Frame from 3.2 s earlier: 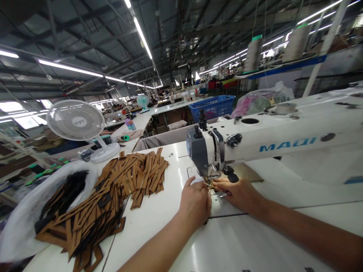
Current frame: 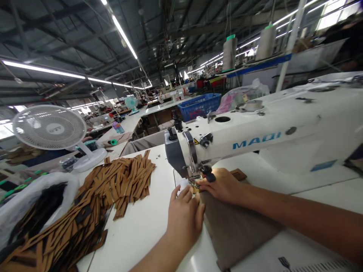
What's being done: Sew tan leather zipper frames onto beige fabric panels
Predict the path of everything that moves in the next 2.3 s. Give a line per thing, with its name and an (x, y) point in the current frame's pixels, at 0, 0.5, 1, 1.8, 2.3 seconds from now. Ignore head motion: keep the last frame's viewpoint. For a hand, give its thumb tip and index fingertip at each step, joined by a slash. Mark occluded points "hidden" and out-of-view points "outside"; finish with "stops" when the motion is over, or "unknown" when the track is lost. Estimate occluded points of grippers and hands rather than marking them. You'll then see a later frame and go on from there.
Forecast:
beige fabric panel: (238, 224) (235, 222) (231, 217) (233, 222) (248, 236)
tan leather zipper frame: (218, 182) (217, 181) (216, 179) (216, 180) (219, 191)
left hand: (201, 205)/(204, 201) (203, 204)/(203, 202) (201, 203)/(202, 202) (201, 204)/(203, 200) (208, 221)/(208, 209)

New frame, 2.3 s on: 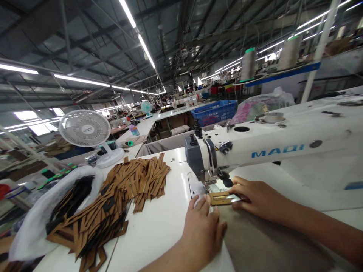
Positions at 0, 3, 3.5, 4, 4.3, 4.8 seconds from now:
beige fabric panel: (267, 246) hidden hidden (167, 245) (165, 243) (164, 237)
tan leather zipper frame: (235, 197) hidden hidden (199, 237) (202, 237) (200, 229)
golden brown fabric panel: hidden hidden hidden outside (283, 233) (278, 240)
metal thread snips: (236, 199) hidden hidden hidden (268, 251) (240, 210)

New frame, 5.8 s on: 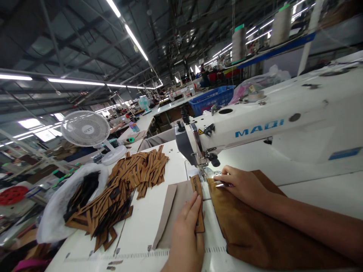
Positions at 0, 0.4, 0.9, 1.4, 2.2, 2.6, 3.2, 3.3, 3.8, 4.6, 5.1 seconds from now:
beige fabric panel: (173, 212) (181, 218) (181, 214) (181, 211) (179, 205) (180, 202) (181, 204) (181, 204) (180, 202) (181, 199) (182, 200)
tan leather zipper frame: (198, 202) (213, 216) (213, 209) (213, 200) (211, 196) (210, 193) (211, 191) (211, 191) (211, 195) (207, 197) (208, 197)
golden brown fabric panel: (260, 219) (257, 218) (251, 213) (246, 202) (242, 199) (237, 193) (235, 192) (236, 192) (242, 197) (244, 189) (246, 190)
metal thread snips: (223, 184) (221, 185) (223, 187) (224, 189) (220, 182) (218, 179) (219, 179) (219, 179) (217, 177) (247, 240) (249, 250)
left hand: (195, 225)/(201, 199) (208, 240)/(218, 215) (221, 216)/(216, 195) (225, 218)/(216, 192) (220, 205)/(213, 184) (219, 203)/(211, 181) (219, 204)/(211, 181) (221, 204)/(211, 181) (219, 199)/(210, 180) (219, 234)/(220, 208) (216, 227)/(222, 215)
right hand: (223, 182)/(215, 181) (222, 182)/(215, 183) (224, 182)/(215, 184) (230, 184)/(216, 186) (223, 177)/(210, 179) (222, 174)/(215, 180) (217, 173)/(209, 177) (216, 173)/(208, 177) (218, 172)/(213, 176) (238, 227)/(218, 211) (249, 232)/(217, 219)

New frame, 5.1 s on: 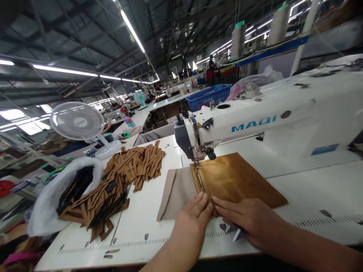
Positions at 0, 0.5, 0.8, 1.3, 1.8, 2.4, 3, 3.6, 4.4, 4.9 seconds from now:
beige fabric panel: (178, 192) (177, 184) (176, 176) (174, 167) (175, 167) (175, 168) (175, 168) (174, 164) stops
tan leather zipper frame: (202, 188) (198, 179) (196, 172) (196, 168) (195, 168) (195, 168) (195, 168) (196, 165) stops
golden brown fabric panel: (238, 181) (233, 173) (227, 166) (224, 161) (224, 159) (223, 159) (223, 157) (221, 156) (221, 156) (223, 153)
metal thread snips: (238, 233) (227, 216) (221, 201) (216, 186) (217, 186) (218, 188) (217, 186) hidden hidden hidden
left hand: (209, 215)/(215, 205) (206, 203)/(211, 194) (203, 191)/(207, 183) (198, 177)/(205, 173) (199, 179)/(205, 177) (202, 181)/(204, 179) (200, 181)/(204, 176) (196, 177)/(201, 174) stops
right hand: (239, 218)/(211, 208) (235, 212)/(206, 199) (226, 196)/(202, 189) (222, 184)/(201, 178) (211, 177)/(205, 180) (210, 178)/(208, 180) (207, 177)/(206, 179) (210, 173)/(204, 171) (205, 169)/(205, 173) (204, 168)/(204, 172)

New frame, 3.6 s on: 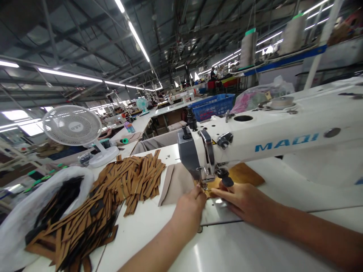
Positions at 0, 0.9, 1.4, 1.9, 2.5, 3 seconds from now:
tan leather zipper frame: (202, 186) (203, 186) (203, 184) (202, 184) (196, 178) (192, 172)
left hand: (203, 201)/(208, 197) (205, 200)/(209, 200) (203, 198)/(209, 197) (199, 193)/(205, 196) (197, 191)/(204, 194) (199, 190)/(205, 192)
right hand: (222, 199)/(214, 195) (216, 195)/(214, 197) (215, 192)/(214, 196) unknown

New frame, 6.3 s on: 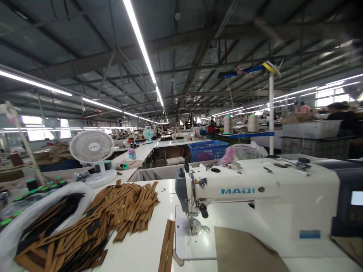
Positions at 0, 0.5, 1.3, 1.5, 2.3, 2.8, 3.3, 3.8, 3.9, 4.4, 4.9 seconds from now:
beige fabric panel: hidden outside outside outside outside (273, 269) outside (241, 270) (242, 271) (244, 271) (249, 271)
tan zipper strip: (167, 248) (167, 248) (167, 248) (167, 248) (167, 248) (167, 248) (170, 244) outside outside outside outside

